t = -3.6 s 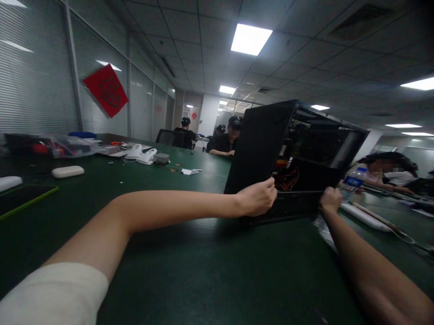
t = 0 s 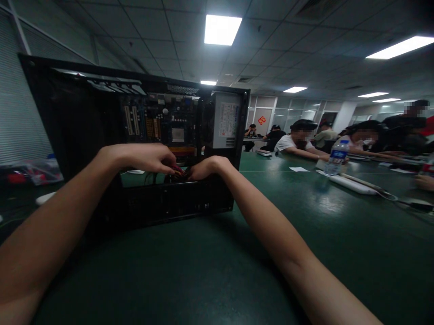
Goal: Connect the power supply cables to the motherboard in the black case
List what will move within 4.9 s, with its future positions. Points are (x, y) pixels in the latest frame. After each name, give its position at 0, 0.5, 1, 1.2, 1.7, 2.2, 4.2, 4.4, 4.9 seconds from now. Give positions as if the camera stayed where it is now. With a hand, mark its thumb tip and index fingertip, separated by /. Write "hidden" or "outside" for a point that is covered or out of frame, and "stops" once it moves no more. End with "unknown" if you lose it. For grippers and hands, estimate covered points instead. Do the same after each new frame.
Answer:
multicolored power supply cable bundle: (180, 173) (170, 150) (167, 144) (163, 136) (167, 136) (187, 124) (224, 126) (223, 130) (219, 131)
left hand: (175, 174)/(173, 174) (164, 145)/(163, 143) (158, 133)/(160, 132) (158, 127)/(156, 124) (161, 139)/(157, 135) (175, 140)/(180, 129) (160, 134)/(157, 140) (159, 131)/(155, 133) (144, 121)/(142, 117)
right hand: (190, 185)/(188, 185) (197, 191)/(197, 192) unknown

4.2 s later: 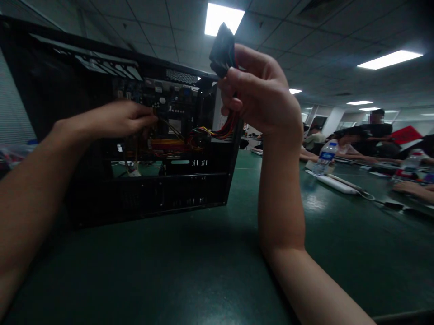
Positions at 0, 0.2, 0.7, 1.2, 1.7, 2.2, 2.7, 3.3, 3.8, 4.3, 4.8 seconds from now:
multicolored power supply cable bundle: (225, 117) (225, 121) (220, 123) (203, 157) (195, 166) (191, 163) (190, 150) (186, 146) (182, 135) (158, 158) (159, 159)
left hand: (156, 124)/(152, 130) (155, 119)/(151, 123) (139, 108)/(137, 104) (134, 160)/(139, 156) (126, 172)/(130, 169) (143, 102)/(142, 101) (150, 149)/(153, 147) (163, 128)/(167, 115) (168, 122)/(168, 123) (153, 150)/(152, 141) (156, 150)/(155, 141)
right hand: (223, 78)/(214, 68) (226, 80)/(219, 71) (217, 85)/(212, 75) (185, 151)/(185, 143) (181, 172)/(184, 166) (173, 159)/(164, 143) (169, 132)/(164, 128) (160, 121)/(166, 125) (173, 109)/(166, 105) (164, 144)/(155, 137) (165, 145)/(159, 141)

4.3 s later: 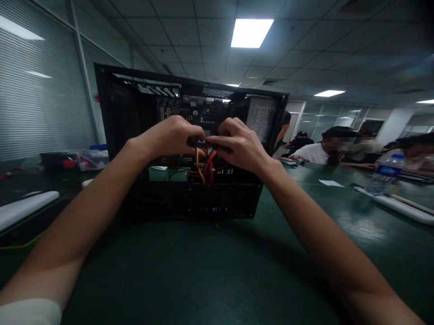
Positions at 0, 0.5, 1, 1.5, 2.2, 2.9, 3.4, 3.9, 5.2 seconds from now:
multicolored power supply cable bundle: (206, 162) (205, 164) (197, 165) (198, 171) (197, 172) (196, 176) (196, 176) (197, 177) (199, 178)
left hand: (203, 155)/(201, 146) (204, 155)/(203, 146) (196, 157)/(199, 159) (193, 167)/(198, 170) (192, 165)/(193, 169) stops
right hand: (213, 149)/(204, 141) (212, 150)/(205, 146) (207, 159)/(205, 158) (210, 169)/(209, 169) (207, 167)/(207, 168) (204, 165)/(200, 164) (206, 163)/(204, 166) (211, 165)/(208, 168) (208, 168)/(207, 175)

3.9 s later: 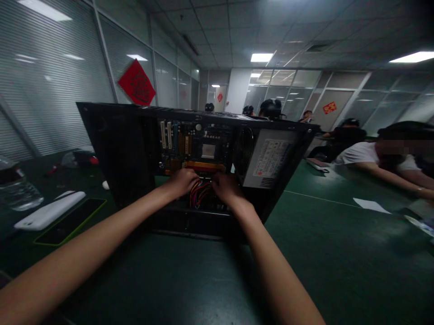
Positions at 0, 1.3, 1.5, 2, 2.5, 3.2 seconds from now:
black computer case: (193, 172) (193, 172) (193, 172) (193, 172) (193, 172) (179, 170)
left hand: (197, 180)/(198, 184) (197, 179)/(197, 183) (197, 180)/(198, 184) (195, 180)/(198, 184) (193, 188)/(200, 188) (166, 215)/(175, 204)
right hand: (214, 182)/(212, 182) (212, 182)/(211, 188) (212, 182)/(212, 188) (210, 185)/(211, 187) (208, 182)/(211, 187) (220, 222)/(218, 208)

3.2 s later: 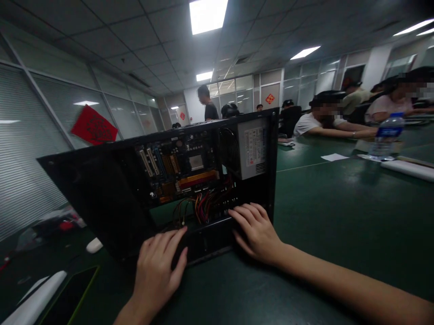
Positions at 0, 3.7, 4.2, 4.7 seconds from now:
black computer case: (178, 190) (296, 157) (298, 158) (291, 155)
left hand: (181, 245)/(186, 228) (322, 224)/(294, 184) (341, 219)/(333, 170) (288, 195)/(285, 183)

